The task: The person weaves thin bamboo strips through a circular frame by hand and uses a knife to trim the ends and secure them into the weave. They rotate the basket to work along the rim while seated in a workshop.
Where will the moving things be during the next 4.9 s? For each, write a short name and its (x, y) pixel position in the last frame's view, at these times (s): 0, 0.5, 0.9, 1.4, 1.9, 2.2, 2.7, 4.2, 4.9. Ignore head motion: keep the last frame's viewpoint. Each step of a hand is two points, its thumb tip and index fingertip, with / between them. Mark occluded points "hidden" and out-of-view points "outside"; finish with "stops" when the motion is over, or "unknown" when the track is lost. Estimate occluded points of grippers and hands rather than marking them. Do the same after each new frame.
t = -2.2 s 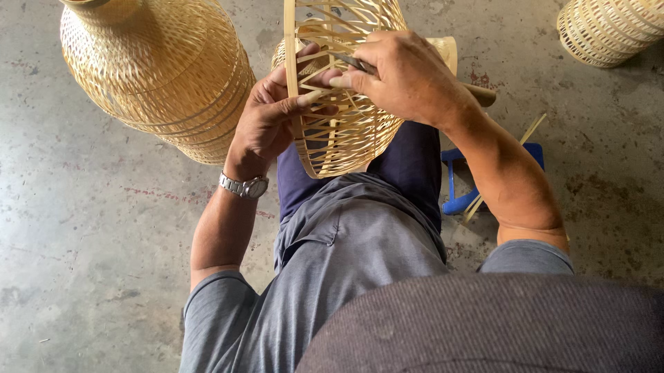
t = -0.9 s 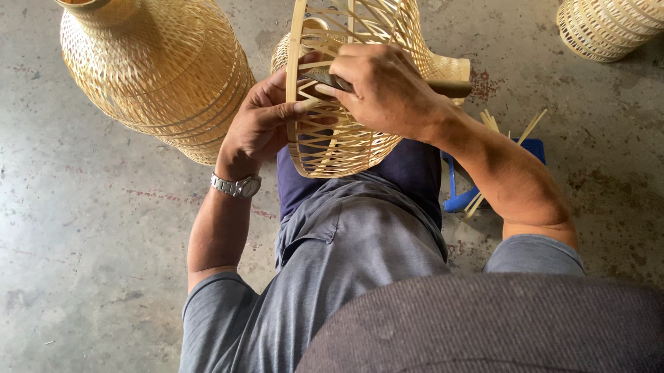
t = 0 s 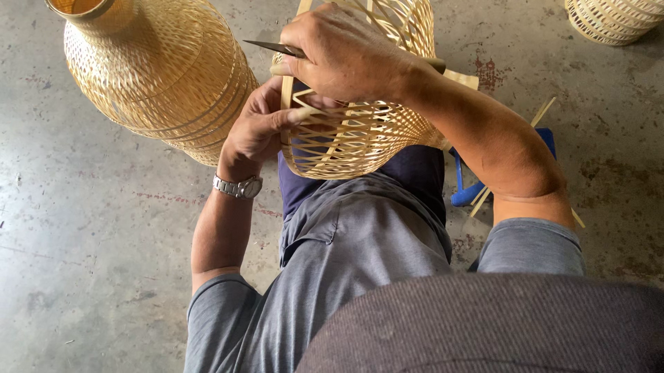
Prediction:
open-weave bamboo basket with narrow neck: (368, 88) (370, 89) (333, 71) (333, 69) (337, 67) (335, 64) (335, 64) (347, 66) (348, 67)
knife with wooden handle: (348, 56) (350, 64) (412, 110) (390, 99) (381, 95) (396, 87) (399, 63) (400, 74) (403, 75)
left hand: (301, 112)/(317, 88) (308, 101)/(315, 96) (264, 75)/(268, 84) (264, 85)/(269, 90) (264, 85)/(274, 85) (262, 82)/(272, 81) (263, 82)/(274, 79) (282, 97)/(307, 87) (290, 116)/(316, 89)
right hand: (281, 63)/(313, 64) (273, 76)/(307, 68) (354, 114)/(356, 92) (340, 105)/(339, 81) (333, 99)/(338, 89) (349, 94)/(343, 88) (349, 92)/(349, 89) (361, 105)/(369, 94) (361, 111)/(360, 103)

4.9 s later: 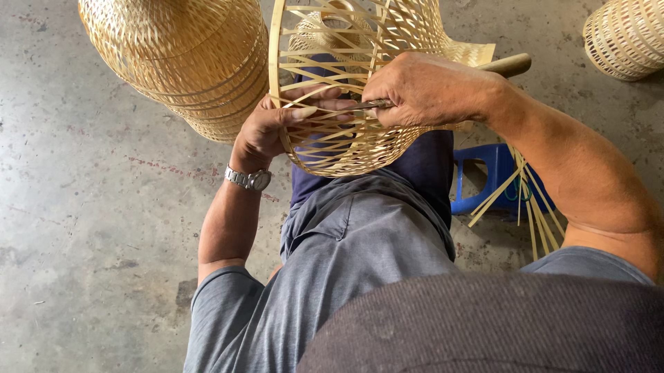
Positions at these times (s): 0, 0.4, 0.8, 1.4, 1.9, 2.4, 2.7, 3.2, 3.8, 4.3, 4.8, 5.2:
open-weave bamboo basket with narrow neck: (371, 70) (371, 71) (371, 72) (366, 67) (359, 64) (357, 66) (365, 71) (370, 72) (370, 72) (374, 72) (376, 74) (382, 73)
knife with wooden handle: (427, 87) (428, 89) (427, 90) (442, 108) (429, 126) (410, 105) (397, 109) (392, 105) (394, 108) (394, 111) stops
left hand: (305, 112)/(334, 87) (299, 110)/(335, 91) (298, 107)/(335, 91) (294, 92)/(331, 80) (291, 92)/(332, 79) (304, 97)/(335, 78) (316, 109)/(344, 83) (314, 114)/(345, 86) (319, 126)/(323, 90) (318, 131)/(303, 77) (317, 127)/(305, 75) (321, 129)/(310, 78)
right hand: (378, 118)/(378, 109) (376, 115)/(386, 106) (376, 116)/(390, 106) (383, 119)/(367, 96) (380, 130)/(364, 82) (363, 111)/(352, 93) (346, 122)/(331, 98) (345, 125)/(331, 103) (348, 124)/(340, 106) (356, 127)/(339, 107) stops

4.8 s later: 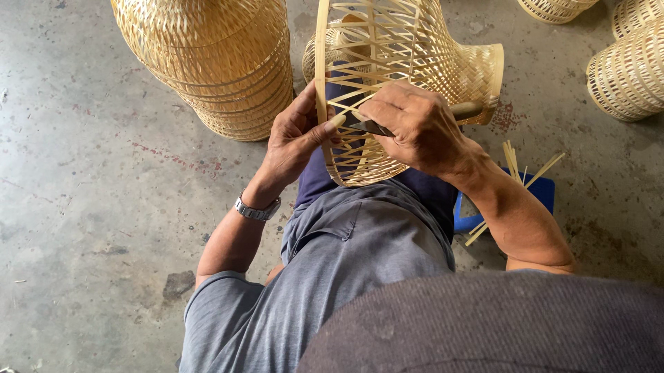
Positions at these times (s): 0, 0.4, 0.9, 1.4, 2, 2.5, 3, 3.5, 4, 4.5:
open-weave bamboo basket with narrow neck: (400, 79) (406, 79) (410, 80) (399, 74) (386, 70) (424, 69) (445, 84) (446, 73) (428, 49) (444, 25)
knife with wooden handle: (415, 117) (416, 119) (417, 117) (447, 129) (496, 100) (538, 123) (539, 144) (541, 124) (528, 103) (540, 90)
left hand: (337, 124)/(329, 72) (340, 126)/(334, 76) (345, 130)/(344, 81) (335, 95)/(340, 77) (306, 85)/(311, 62) (317, 75)/(322, 46) (327, 59)/(338, 39) (330, 53)/(338, 34) (325, 26)/(333, 8) (324, 2)/outside
right hand: (372, 129)/(361, 111) (370, 131)/(361, 110) (380, 124)/(367, 108) (388, 114)/(394, 101) (463, 84)/(478, 94) (503, 106)/(515, 121) (507, 128)/(527, 143) (508, 113)/(523, 131) (503, 87)/(513, 106) (505, 54)/(520, 73)

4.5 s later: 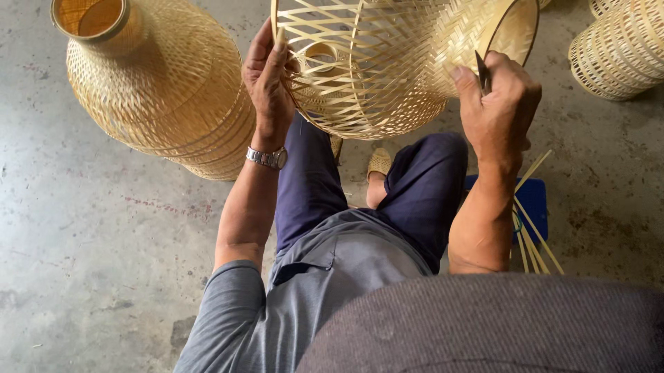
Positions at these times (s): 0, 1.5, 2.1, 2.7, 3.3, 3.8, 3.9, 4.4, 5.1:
open-weave bamboo basket with narrow neck: (394, 47) (403, 59) (398, 61) (394, 59) (393, 65) (402, 66) (402, 66) (404, 63) (396, 68)
knife with wooden handle: (496, 93) (517, 107) (512, 108) (507, 107) (502, 112) (513, 106) (513, 106) (505, 121) (497, 133)
left hand: (280, 43)/(275, 15) (333, 104)/(347, 89) (329, 102)/(338, 86) (297, 108)/(282, 79) (294, 95)/(291, 85) (302, 99)/(294, 64) (302, 98)/(292, 62) (291, 91)/(296, 60) (284, 98)/(292, 68)
right hand: (455, 65)/(474, 79) (461, 77)/(482, 82) (462, 78)/(477, 82) (473, 77)/(485, 93) (471, 88)/(481, 94) (484, 85)/(498, 113) (482, 87)/(496, 114) (477, 96)/(484, 112) (468, 115)/(475, 123)

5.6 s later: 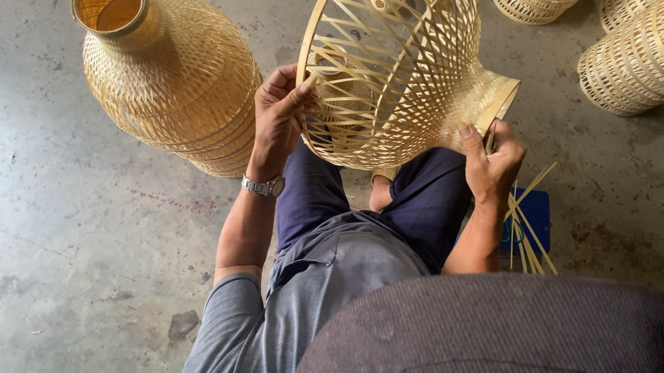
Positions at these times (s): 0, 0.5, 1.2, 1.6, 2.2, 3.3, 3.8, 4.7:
open-weave bamboo basket with narrow neck: (399, 75) (398, 74) (396, 65) (395, 64) (398, 67) (375, 60) (378, 60) (376, 46)
knife with wooden handle: (491, 143) (490, 147) (433, 138) (433, 133) (425, 128) (480, 122) (455, 116) (455, 109)
left hand: (306, 82)/(307, 69) (302, 86)/(304, 69) (304, 84)/(306, 53) (305, 87)/(307, 54) (314, 97)/(314, 64) (287, 90)/(292, 61) (288, 86)/(290, 51) (279, 77)/(284, 42)
right hand: (464, 124)/(472, 137) (465, 131)/(470, 139) (391, 120)/(406, 106) (386, 114)/(401, 103) (372, 107)/(383, 96) (451, 99)/(475, 91) (399, 102)/(400, 97) (409, 96)/(406, 85)

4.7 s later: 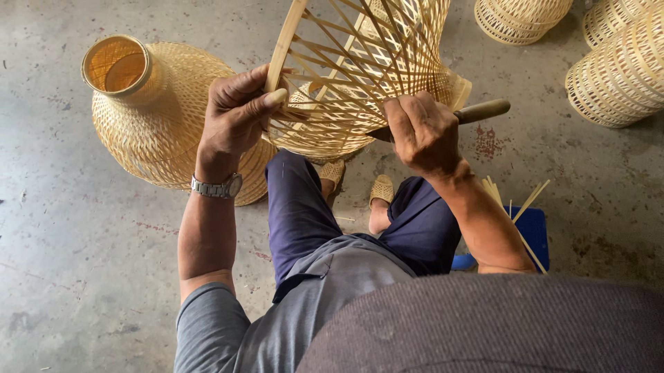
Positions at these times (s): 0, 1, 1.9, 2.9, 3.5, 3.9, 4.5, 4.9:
open-weave bamboo basket with narrow neck: (363, 67) (371, 62) (377, 69) (393, 70) (396, 74) (394, 77) (392, 78) (375, 63)
knife with wooden handle: (440, 120) (415, 131) (480, 133) (475, 153) (471, 162) (465, 167) (463, 161) (427, 146)
left hand: (275, 98)/(279, 67) (284, 85)/(288, 54) (261, 94)/(268, 67) (279, 89)/(287, 68) (281, 86)/(294, 66) (290, 79)/(304, 69) (289, 79)/(301, 74) (295, 72)/(304, 65)
right hand: (396, 110)/(393, 101) (361, 124)/(367, 113) (444, 121)/(456, 123) (448, 134)/(458, 141) (447, 144)/(457, 149) (442, 147)/(452, 152) (438, 143)/(450, 150) (396, 139)/(412, 122)

